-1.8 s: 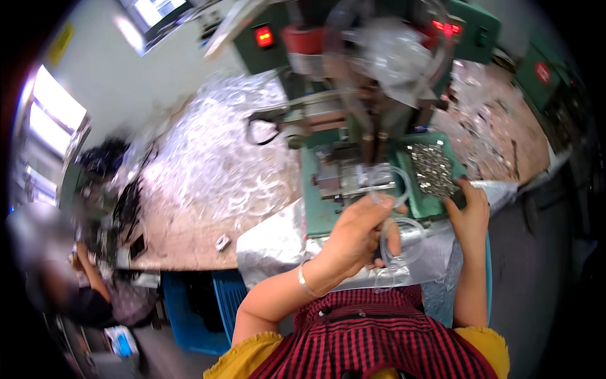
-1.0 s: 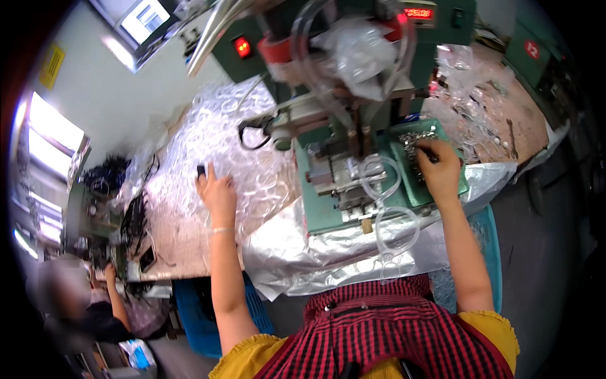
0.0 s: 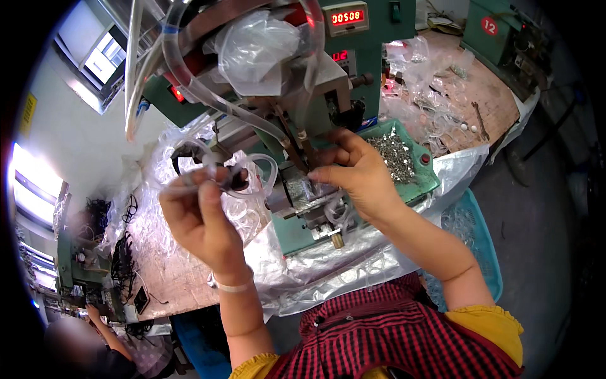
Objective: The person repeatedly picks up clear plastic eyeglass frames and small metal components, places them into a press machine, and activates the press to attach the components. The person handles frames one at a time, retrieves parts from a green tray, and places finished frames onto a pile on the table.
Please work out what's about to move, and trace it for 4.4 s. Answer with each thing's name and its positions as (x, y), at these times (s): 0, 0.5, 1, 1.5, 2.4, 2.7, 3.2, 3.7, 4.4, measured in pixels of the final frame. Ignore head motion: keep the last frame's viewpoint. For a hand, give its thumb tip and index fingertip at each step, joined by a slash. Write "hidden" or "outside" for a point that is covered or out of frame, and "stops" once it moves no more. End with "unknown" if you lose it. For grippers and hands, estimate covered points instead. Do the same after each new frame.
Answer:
clear plastic eyeglass frame: (216, 177) (349, 219) (345, 219) (345, 219) (345, 219) hidden hidden hidden hidden
clear plastic eyeglass frame: hidden hidden hidden hidden (230, 223) (201, 187) (346, 221) stops
left hand: (201, 200)/(192, 191) (343, 229)/(342, 234) (241, 237)/(238, 230) (186, 207)/(185, 210) (221, 225)/(217, 216) (200, 197)/(198, 186) (342, 228)/(337, 235) (196, 227)/(194, 224) (203, 219)/(198, 216)
right hand: (319, 175)/(318, 136) (405, 159)/(408, 140) (394, 161)/(395, 155) (394, 147)/(393, 140) (324, 171)/(323, 137) (323, 183)/(319, 149) (382, 160)/(382, 150) (397, 144)/(394, 136) (405, 186)/(403, 176)

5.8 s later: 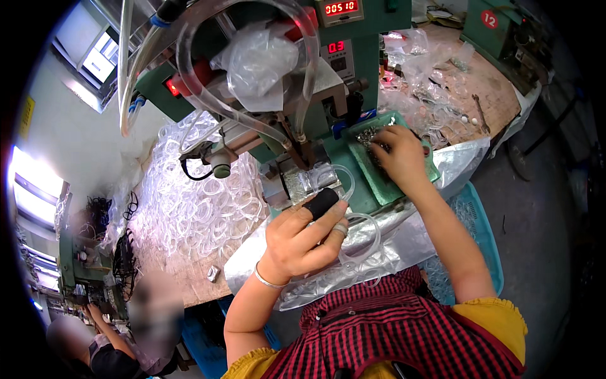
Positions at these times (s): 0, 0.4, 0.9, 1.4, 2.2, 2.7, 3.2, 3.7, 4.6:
clear plastic eyeglass frame: hidden hidden hidden (214, 207) (341, 212) (345, 210) (346, 213) (346, 213) hidden
left hand: (337, 221)/(339, 225) (238, 261)/(233, 257) (202, 189)/(197, 189) (204, 199)/(213, 205) (326, 227)/(321, 230) (342, 239)/(341, 232) (190, 208)/(182, 210) (183, 213)/(184, 218) (195, 197)/(186, 181)
right hand: (375, 147)/(377, 141) (408, 148)/(405, 141) (386, 153)/(385, 144) (348, 160)/(344, 145) (368, 156)/(367, 142) (382, 148)/(380, 140) (383, 143)/(385, 136) (424, 175)/(422, 165) (311, 172)/(313, 137)

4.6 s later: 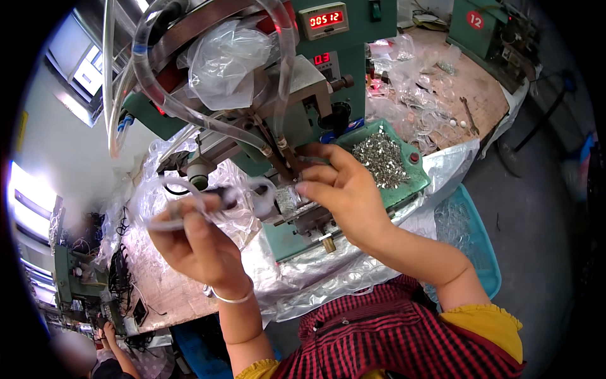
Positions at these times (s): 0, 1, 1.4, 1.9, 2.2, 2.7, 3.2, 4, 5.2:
clear plastic eyeglass frame: (206, 202) (230, 237) (338, 227) (337, 228) (337, 228) (337, 228) (337, 228) hidden hidden
clear plastic eyeglass frame: hidden hidden hidden hidden hidden hidden (223, 231) (231, 200) (217, 209)
left hand: (186, 219)/(177, 204) (261, 229)/(251, 230) (335, 236)/(333, 240) (267, 278)/(264, 272) (176, 217)/(175, 215) (214, 225)/(213, 222) (212, 234)/(211, 230) (192, 215)/(180, 196) (224, 220)/(212, 213)
right hand: (301, 188)/(301, 152) (316, 201)/(313, 149) (416, 162)/(418, 145) (381, 162)/(381, 155) (371, 157)/(369, 150) (410, 189)/(408, 180) (316, 179)/(314, 147) (379, 152)/(380, 144) (314, 198)/(310, 149)

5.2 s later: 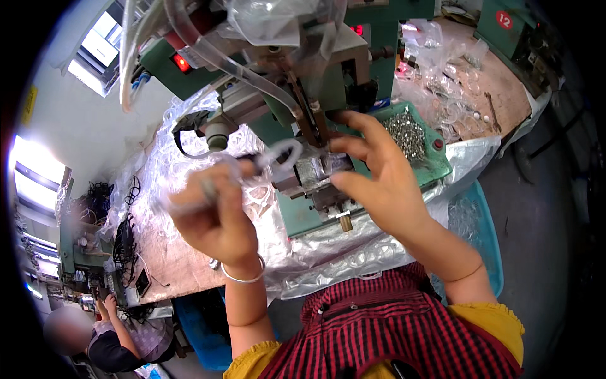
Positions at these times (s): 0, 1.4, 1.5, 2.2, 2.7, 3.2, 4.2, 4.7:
clear plastic eyeglass frame: (232, 175) (353, 207) (353, 207) (353, 207) hidden hidden hidden hidden
clear plastic eyeglass frame: hidden hidden hidden (231, 212) (274, 212) (367, 197) (356, 204) (356, 204)
left hand: (238, 188)/(225, 179) (205, 182)/(205, 187) (199, 187)/(200, 191) (231, 212)/(234, 215) (271, 209)/(273, 208) (360, 223)/(356, 219) (227, 186)/(229, 190) (212, 189)/(215, 185)
right hand: (336, 172)/(334, 120) (397, 115)/(393, 109) (404, 121)/(401, 113) (341, 150)/(341, 114) (361, 161)/(348, 121) (417, 151)/(419, 138) (396, 137)/(398, 131) (359, 150)/(357, 134)

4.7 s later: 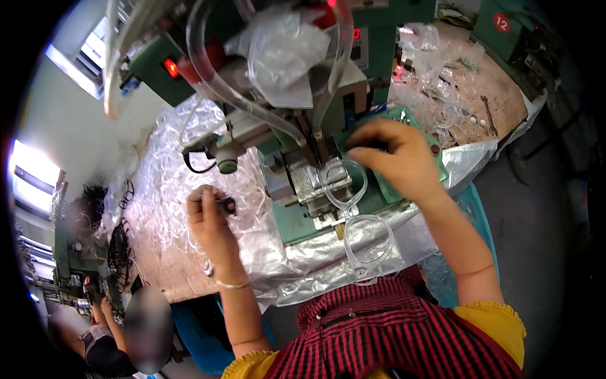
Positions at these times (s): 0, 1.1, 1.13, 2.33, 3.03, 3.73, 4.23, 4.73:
clear plastic eyeglass frame: (218, 194) (359, 213) (361, 211) (354, 213) (354, 213) hidden hidden hidden
clear plastic eyeglass frame: hidden hidden hidden hidden (190, 220) (362, 208) (349, 202) (349, 206)
left hand: (207, 194)/(210, 191) (348, 221)/(349, 224) (350, 224)/(350, 224) (187, 213)/(195, 221) (192, 224)/(167, 219) (351, 222)/(345, 232) (346, 217)/(338, 225) (343, 220)/(340, 229)
right hand: (356, 156)/(354, 140) (422, 161)/(425, 140) (424, 171)/(427, 150) (443, 185)/(443, 178) (324, 161)/(325, 125) (419, 154)/(420, 135) (409, 162)/(414, 159) (405, 153)/(407, 149)

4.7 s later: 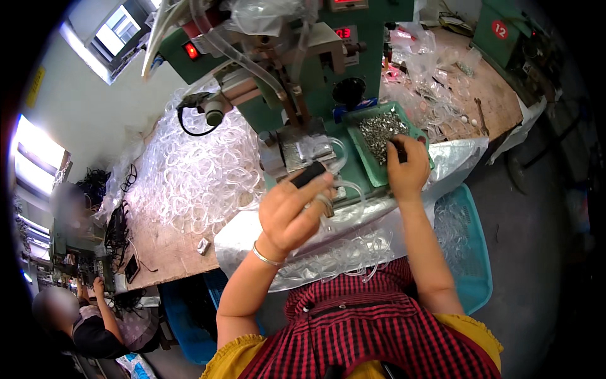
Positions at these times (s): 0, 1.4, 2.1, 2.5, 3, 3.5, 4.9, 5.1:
clear plastic eyeglass frame: (335, 182) (344, 192) (344, 192) hidden hidden hidden hidden hidden
clear plastic eyeglass frame: hidden (187, 201) (201, 166) (331, 185) (342, 184) (342, 184) hidden hidden
clear plastic eyeglass frame: hidden hidden hidden hidden hidden hidden (257, 162) (339, 181)
left hand: (328, 192)/(323, 198) (179, 195)/(182, 201) (181, 176)/(182, 170) (322, 194)/(309, 200) (334, 225)/(326, 211) (196, 157)/(197, 156) (261, 163)/(264, 157) (329, 190)/(327, 194)
right hand: (394, 143)/(396, 140) (415, 166)/(415, 159) (310, 136)/(309, 106) (374, 139)/(376, 125) (396, 131)/(392, 123) (380, 128)/(377, 121) (341, 142)/(333, 120) (387, 144)/(390, 135)

